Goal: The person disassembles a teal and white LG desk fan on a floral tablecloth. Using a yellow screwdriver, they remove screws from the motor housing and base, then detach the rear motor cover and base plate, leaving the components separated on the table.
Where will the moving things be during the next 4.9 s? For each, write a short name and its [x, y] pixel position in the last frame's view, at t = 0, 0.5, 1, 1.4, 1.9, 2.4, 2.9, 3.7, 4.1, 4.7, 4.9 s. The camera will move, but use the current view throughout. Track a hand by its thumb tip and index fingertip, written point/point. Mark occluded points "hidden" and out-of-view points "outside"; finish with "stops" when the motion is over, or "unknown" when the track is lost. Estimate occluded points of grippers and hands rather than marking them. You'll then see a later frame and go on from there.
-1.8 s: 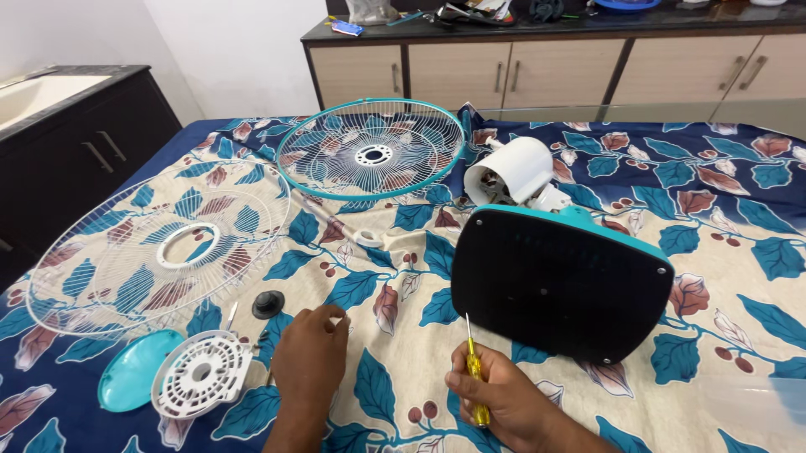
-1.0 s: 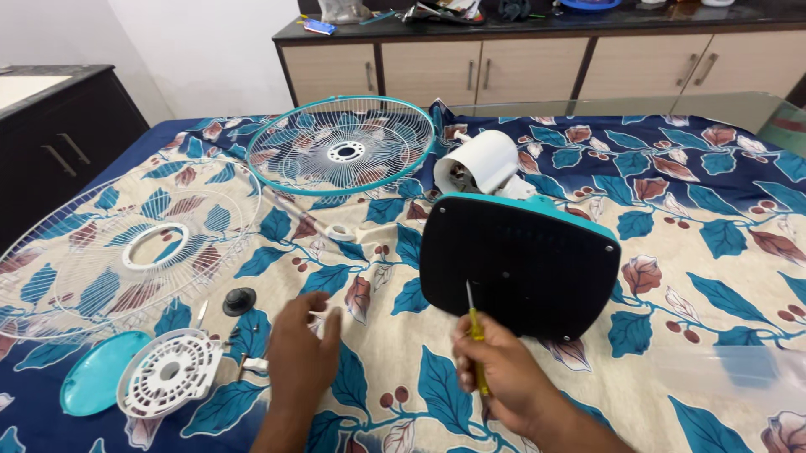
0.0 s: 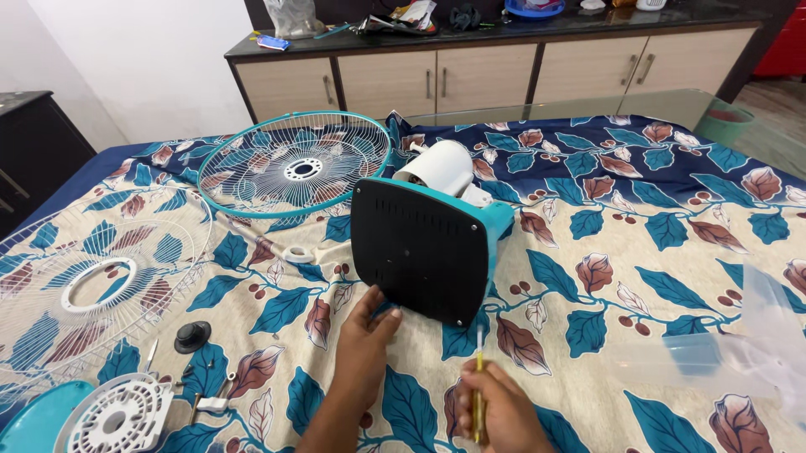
yellow screwdriver: [480, 380] [442, 371] [408, 359] [416, 348] [410, 357] [415, 353] [414, 350] [430, 360] [438, 372] [439, 373] [439, 365]
left hand: [396, 308]/[380, 288] [435, 349]/[438, 337] [401, 367]/[402, 356] [411, 362]/[409, 344] [411, 368]/[408, 357] [412, 366]/[408, 355] [413, 364]/[408, 352] [430, 372]/[419, 373] [454, 383]/[426, 365] [453, 375]/[430, 361] [442, 369]/[430, 380]
right hand: [467, 374]/[459, 366] [443, 361]/[428, 366] [472, 349]/[488, 339] [479, 314]/[489, 274] [470, 321]/[478, 297] [470, 320]/[478, 295] [479, 313]/[479, 294] [476, 316]/[475, 301] stops

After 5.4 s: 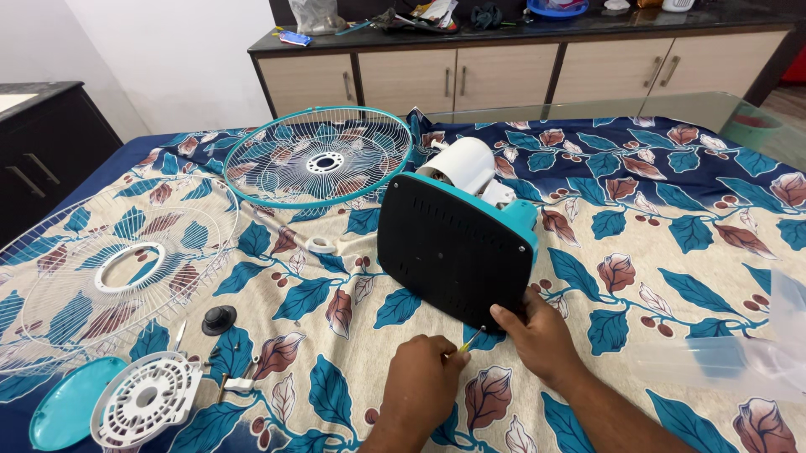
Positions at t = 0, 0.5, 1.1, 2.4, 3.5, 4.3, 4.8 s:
yellow screwdriver: [458, 352] [457, 353] [459, 350] [462, 338] [477, 332] [441, 311] [286, 334]
small silver screw: [484, 327] [484, 328] [484, 326] [483, 325] [510, 316] [455, 280] hidden
left hand: [464, 352]/[454, 353] [465, 356]/[454, 354] [468, 356]/[457, 352] [460, 343]/[454, 337] [481, 336]/[474, 321] [457, 302]/[450, 308] [295, 327]/[289, 320]
right hand: [496, 307]/[499, 299] [497, 308]/[499, 297] [497, 306]/[501, 299] [497, 306]/[500, 296] [512, 293]/[500, 299] [513, 299]/[534, 269] [387, 447]/[393, 431]

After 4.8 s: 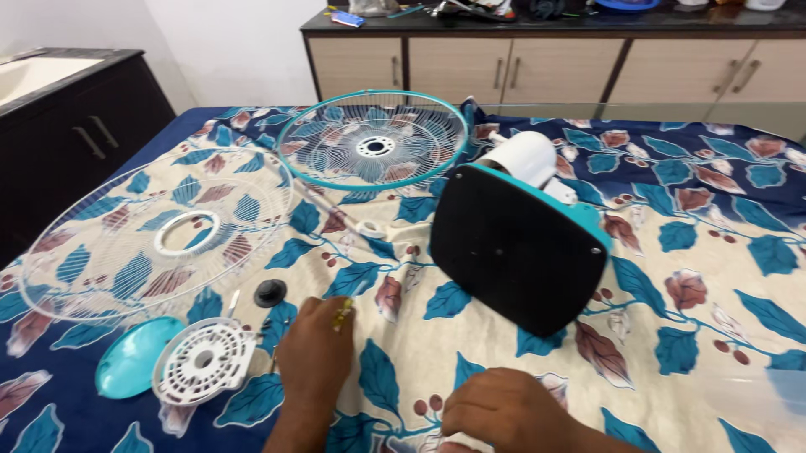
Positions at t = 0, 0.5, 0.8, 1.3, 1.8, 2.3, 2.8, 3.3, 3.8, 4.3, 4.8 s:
yellow screwdriver: [341, 316] [330, 310] [323, 303] [323, 304] [313, 316] [373, 352] [507, 324] [529, 277] [532, 275] [545, 277] [555, 288]
left hand: [350, 311]/[345, 303] [332, 311]/[331, 302] [325, 311]/[323, 292] [318, 312]/[319, 286] [326, 304]/[315, 303] [388, 343]/[368, 350] [506, 339]/[497, 315] [510, 297]/[501, 277] [514, 294]/[506, 275] [529, 298]/[524, 277] [541, 300]/[521, 324]
right hand: [444, 441]/[450, 427] [355, 328]/[353, 308] [358, 326]/[355, 298] [354, 327]/[336, 303] [381, 294]/[383, 293] [404, 353]/[401, 337] [537, 325]/[532, 319] [595, 274]/[615, 244] [595, 272]/[601, 244] [601, 273]/[604, 245] [602, 275]/[607, 247]

